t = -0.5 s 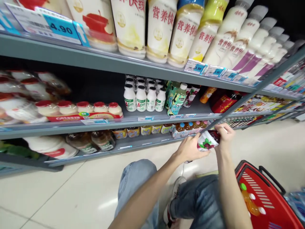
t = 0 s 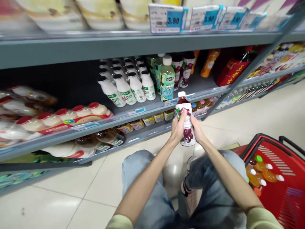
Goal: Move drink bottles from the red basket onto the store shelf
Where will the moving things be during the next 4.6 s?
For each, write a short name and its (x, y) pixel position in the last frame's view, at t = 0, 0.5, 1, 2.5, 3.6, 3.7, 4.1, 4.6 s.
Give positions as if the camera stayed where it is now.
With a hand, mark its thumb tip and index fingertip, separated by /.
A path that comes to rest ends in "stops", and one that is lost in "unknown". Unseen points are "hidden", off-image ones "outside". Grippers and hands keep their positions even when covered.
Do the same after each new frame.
grape juice bottle with white cap: (185, 121) (192, 125) (194, 127) (193, 128) (194, 127) (195, 126) (199, 125) (200, 126)
right hand: (189, 116)/(183, 115) (196, 115)/(187, 118) (200, 116)/(190, 122) (199, 116)/(189, 121) (200, 116)/(189, 122) (200, 115)/(191, 119) (200, 114)/(194, 115) (202, 113)/(194, 118)

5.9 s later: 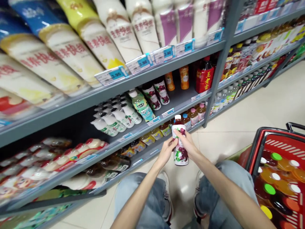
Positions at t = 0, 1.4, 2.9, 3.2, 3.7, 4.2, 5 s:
grape juice bottle with white cap: (180, 142) (190, 134) stops
left hand: (179, 139)/(182, 137) (156, 99)/(150, 78) unknown
right hand: (174, 131)/(175, 131) (185, 123)/(186, 123) stops

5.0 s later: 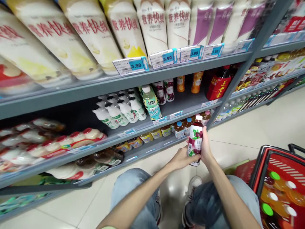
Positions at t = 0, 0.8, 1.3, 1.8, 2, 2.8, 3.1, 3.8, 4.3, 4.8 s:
grape juice bottle with white cap: (195, 141) (192, 139) (194, 149) (195, 141) (197, 140) (198, 146) (198, 146) (199, 146) (198, 146) (198, 143)
left hand: (201, 157)/(198, 152) (197, 149)/(194, 145) (198, 158)/(196, 158) (195, 157)/(191, 147) (196, 158)/(190, 141) (202, 158)/(200, 142) (204, 158)/(200, 142) (204, 158)/(200, 142) (204, 158)/(200, 143) (201, 157)/(196, 143)
right hand: (204, 126)/(192, 133) (196, 125)/(191, 127) (202, 126)/(192, 132) (203, 125)/(198, 129) (204, 125)/(200, 128) (203, 125)/(198, 128) (203, 125)/(199, 128) (203, 126)/(198, 130) (202, 125)/(197, 130) (205, 125)/(201, 128)

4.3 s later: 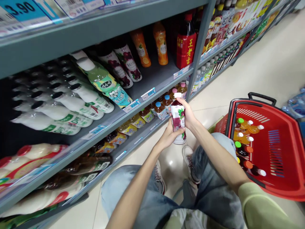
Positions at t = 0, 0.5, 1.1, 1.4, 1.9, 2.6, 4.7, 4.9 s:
grape juice bottle with white cap: (178, 119) (178, 116) (176, 123) (175, 121) (167, 112) (127, 71) hidden hidden
left hand: (185, 128)/(180, 116) (183, 128)/(177, 117) (183, 133)/(180, 120) (182, 133)/(177, 122) (169, 127)/(164, 111) (166, 144)/(169, 136) (172, 136)/(171, 132) (173, 136)/(171, 132)
right hand: (176, 97)/(173, 104) (179, 96)/(177, 100) (176, 100)/(173, 102) (176, 100)/(174, 102) (164, 123)/(165, 114) (127, 81)/(137, 67) unknown

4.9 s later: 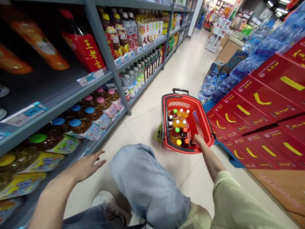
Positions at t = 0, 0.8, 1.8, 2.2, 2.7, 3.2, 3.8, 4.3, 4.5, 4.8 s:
grape juice bottle with white cap: hidden (197, 120) (91, 132) (82, 140) (90, 143) (92, 142) (93, 138) (94, 136) (88, 133) (93, 141)
left hand: (105, 159)/(106, 154) (91, 157)/(100, 143) (43, 166)/(79, 150) (78, 156)/(83, 144) (98, 156)/(92, 150) (97, 155)/(93, 149) (98, 151)/(92, 147) (98, 149)/(91, 144) (102, 149)/(87, 143) (96, 159)/(88, 151)

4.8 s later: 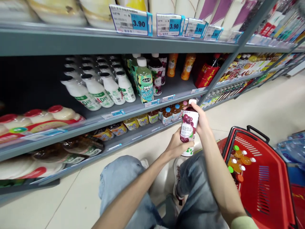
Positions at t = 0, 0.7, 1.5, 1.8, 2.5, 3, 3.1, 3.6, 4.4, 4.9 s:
grape juice bottle with white cap: (189, 128) (187, 121) (191, 129) (192, 127) (190, 127) (190, 127) (190, 126) (183, 125) (183, 132) (182, 131)
left hand: (193, 143)/(190, 134) (187, 139)/(183, 131) (194, 145)/(189, 135) (194, 144)/(188, 134) (192, 144)/(186, 134) (191, 144)/(187, 135) (191, 143)/(186, 134) (185, 142)/(181, 130) (187, 145)/(183, 133) (187, 145)/(183, 135)
right hand: (190, 102)/(187, 107) (191, 102)/(189, 107) (194, 104)/(192, 110) (197, 102)/(194, 110) (195, 102)/(193, 110) (194, 102)/(192, 110) (193, 102)/(191, 110) (186, 105)/(184, 110) (182, 108)/(185, 111) (182, 108)/(184, 111)

